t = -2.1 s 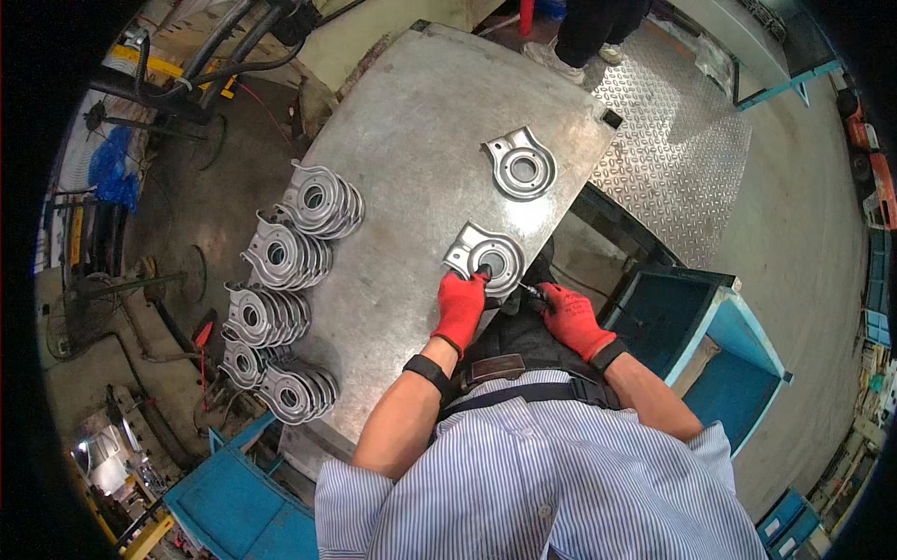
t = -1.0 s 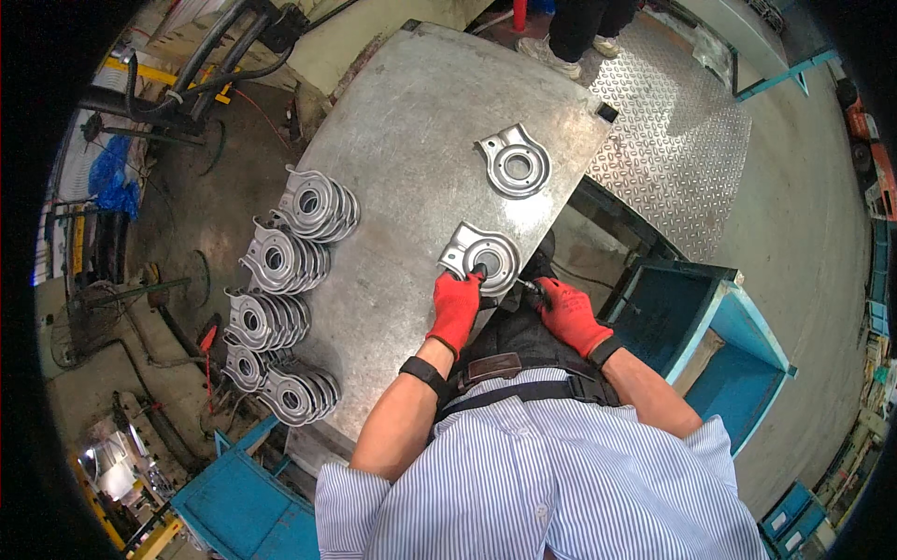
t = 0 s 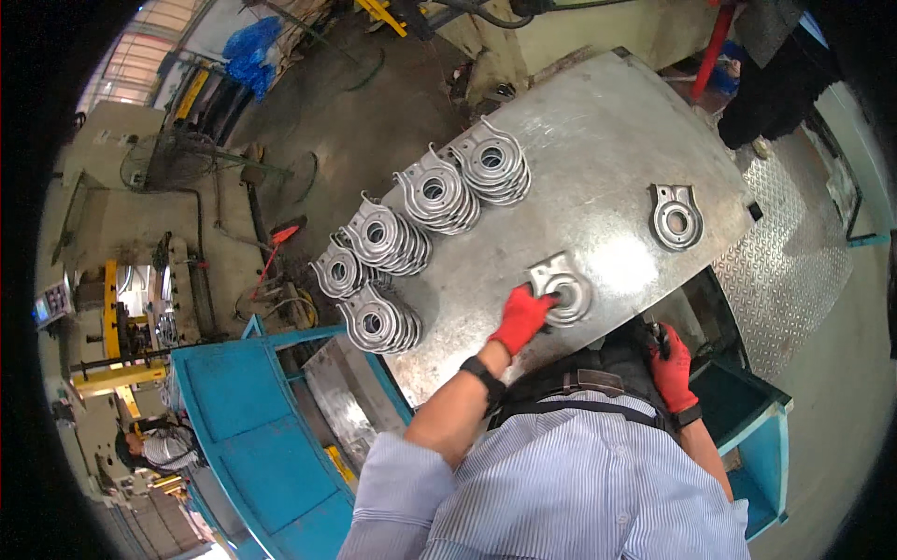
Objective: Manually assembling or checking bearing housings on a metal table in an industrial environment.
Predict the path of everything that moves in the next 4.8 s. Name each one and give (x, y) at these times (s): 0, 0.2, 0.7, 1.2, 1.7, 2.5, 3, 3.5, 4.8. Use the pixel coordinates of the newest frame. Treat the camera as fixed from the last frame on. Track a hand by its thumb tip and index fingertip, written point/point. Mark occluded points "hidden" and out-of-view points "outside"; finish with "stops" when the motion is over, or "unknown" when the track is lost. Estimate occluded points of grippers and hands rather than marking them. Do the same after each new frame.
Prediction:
handheld deburring tool: (659, 337) (658, 340) (658, 337) (677, 351) (657, 332) (649, 327) (650, 329) (651, 329) (662, 329)
stamped steel bearing housing: (562, 293) (482, 298) (438, 295) stops
stamped steel bearing housing: (676, 220) (676, 220) (676, 220) (670, 215) (636, 274) (628, 278) (631, 277) (631, 277) (604, 287)
left hand: (558, 297)/(554, 289) (477, 307)/(455, 299) (585, 269)/(569, 252) (668, 225)/(636, 205) (632, 284)/(623, 282) (620, 288)/(607, 285) (623, 289)/(610, 285) (625, 289)/(611, 286) (592, 285)/(587, 287)
right hand: (658, 349)/(666, 326) (658, 350)/(663, 329) (658, 354)/(666, 331) (673, 364)/(686, 344) (655, 349)/(665, 326) (649, 345)/(660, 324) (649, 348)/(660, 326) (648, 347)/(660, 326) (660, 340)/(668, 322)

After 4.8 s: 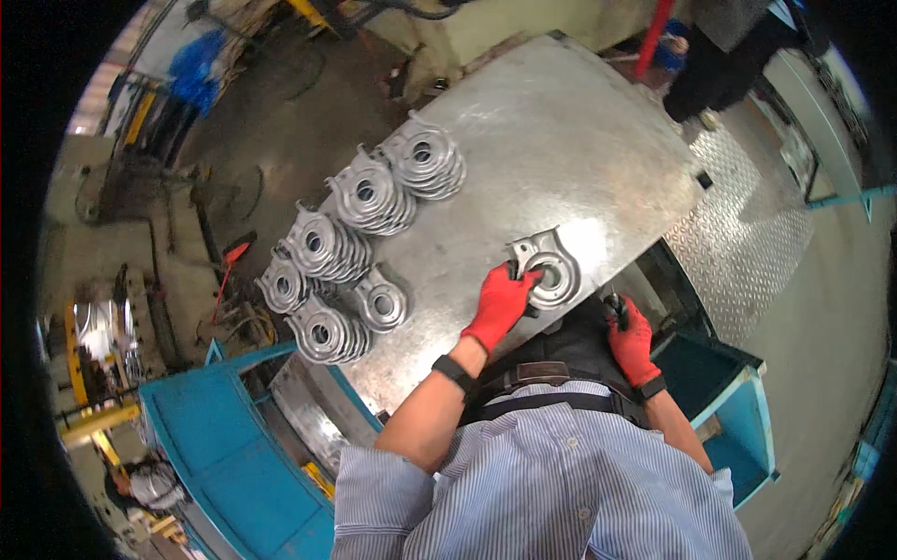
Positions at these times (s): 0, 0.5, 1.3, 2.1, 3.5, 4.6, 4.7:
handheld deburring tool: (617, 308) (602, 306) (623, 315) (619, 320) (622, 325) (700, 309) (699, 307)
stamped steel bearing housing: (548, 273) (396, 300) (419, 281) (425, 282) (383, 299) stops
left hand: (536, 272)/(533, 274) (387, 307)/(374, 304) (404, 277)/(395, 268) (408, 290)/(397, 276) (464, 271)/(400, 248) outside outside
right hand: (616, 319)/(622, 300) (601, 316)/(606, 296) (618, 324)/(620, 305) (617, 330)/(621, 309) (620, 337)/(628, 325) (699, 319)/(696, 318) (699, 317)/(696, 316)

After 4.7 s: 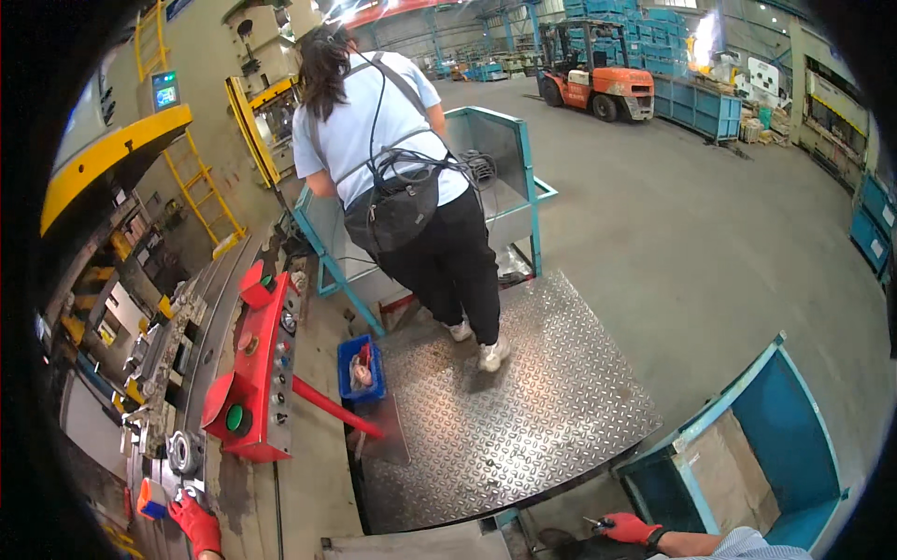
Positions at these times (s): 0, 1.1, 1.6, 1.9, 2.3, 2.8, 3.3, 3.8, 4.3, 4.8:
handheld deburring tool: (601, 524) outside outside outside outside outside outside outside outside outside
stamped steel bearing housing: (189, 494) outside outside outside outside outside outside outside outside hidden
left hand: (221, 518)/(186, 486) outside outside outside outside outside outside outside outside unknown
right hand: (607, 532)/(608, 524) outside/(563, 559) outside outside outside outside outside outside outside outside

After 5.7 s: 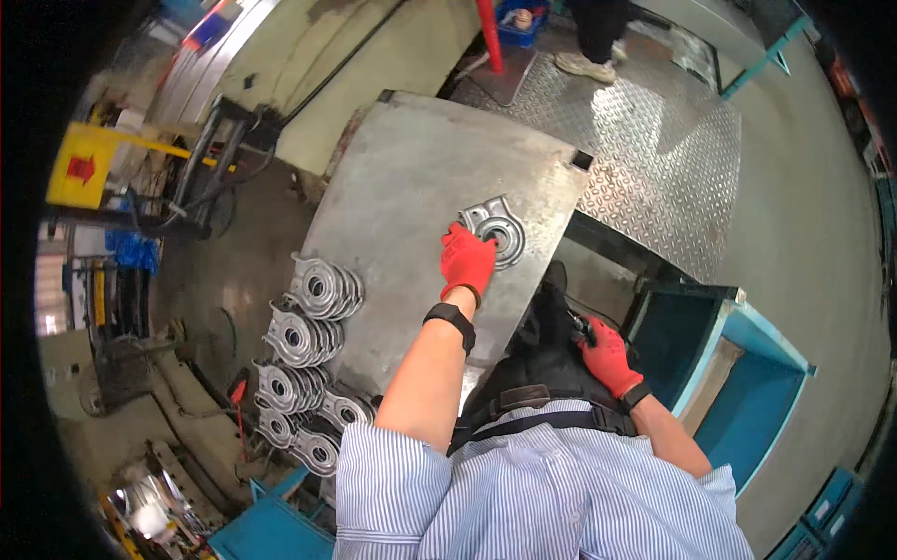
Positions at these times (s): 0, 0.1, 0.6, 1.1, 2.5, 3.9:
handheld deburring tool: (582, 326) (581, 324) (551, 318) (550, 313) (546, 310) (558, 316)
stamped steel bearing housing: (495, 235) (492, 238) (496, 287) (496, 288) (496, 288) (351, 414)
left hand: (502, 239)/(467, 229) (499, 245)/(463, 235) (501, 293)/(487, 289) (502, 294)/(488, 294) (501, 294)/(483, 292) (344, 424)/(333, 423)
right hand: (585, 341)/(589, 318) (583, 338)/(586, 316) (558, 332)/(559, 309) (559, 330)/(560, 306) stops

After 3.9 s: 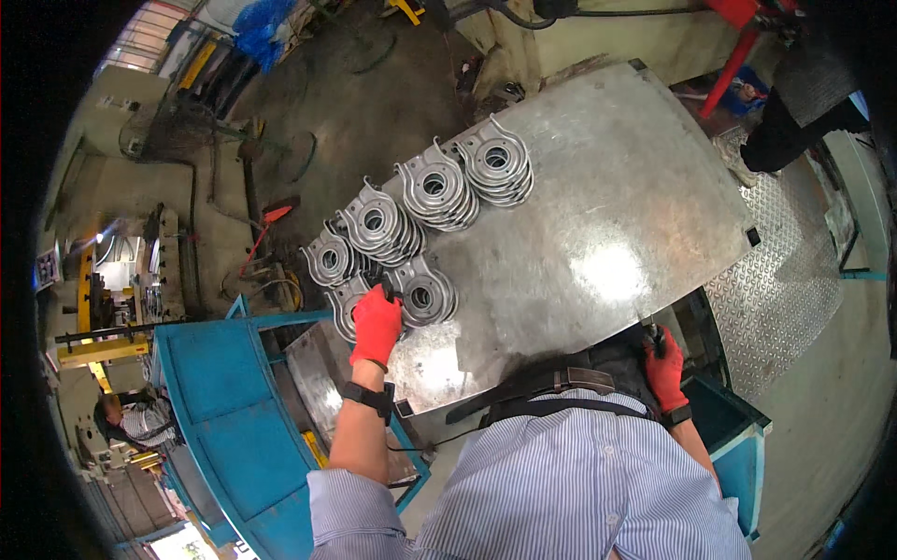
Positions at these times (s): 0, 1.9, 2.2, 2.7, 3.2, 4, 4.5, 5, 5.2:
handheld deburring tool: (655, 336) (728, 380) (738, 366) (726, 349) (711, 360) (682, 357) (637, 353) (629, 347) (627, 349)
stamped steel bearing housing: hidden outside outside (642, 204) (636, 249) (601, 281) (594, 304) stops
right hand: (653, 347)/(661, 329) (729, 388)/(734, 388) (734, 370)/(737, 369) (723, 352)/(731, 339) (708, 360)/(722, 348) (673, 360)/(681, 344) (640, 368)/(647, 347) (632, 363)/(640, 343) (631, 365)/(639, 345)

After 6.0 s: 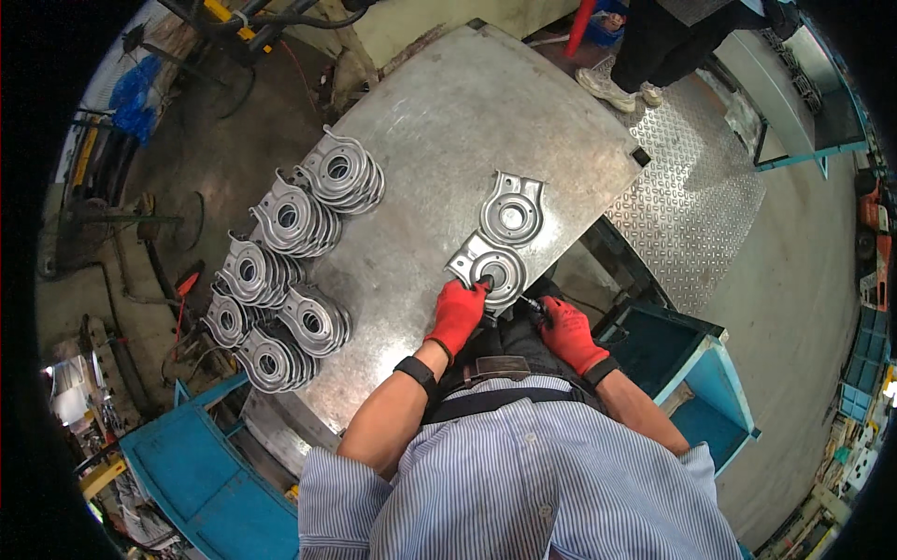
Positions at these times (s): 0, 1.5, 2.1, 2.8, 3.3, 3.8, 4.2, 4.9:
handheld deburring tool: (537, 308) (588, 289) (562, 291) (577, 316) (564, 307) (546, 291) stops
stamped steel bearing housing: (491, 273) (230, 319) (219, 317) stops
stamped steel bearing housing: (512, 213) (512, 213) (512, 213) (504, 214) (506, 236) (504, 245) stops
left hand: (490, 284)/(480, 289) (228, 323)/(226, 326) (196, 324)/(186, 322) (511, 218)/(485, 188) (508, 247)/(501, 247) (505, 258)/(499, 259) stops
right hand: (544, 325)/(547, 302) (589, 299)/(592, 278) (561, 311)/(569, 293) (573, 326)/(581, 309) (565, 323)/(571, 301) (548, 310)/(556, 286) stops

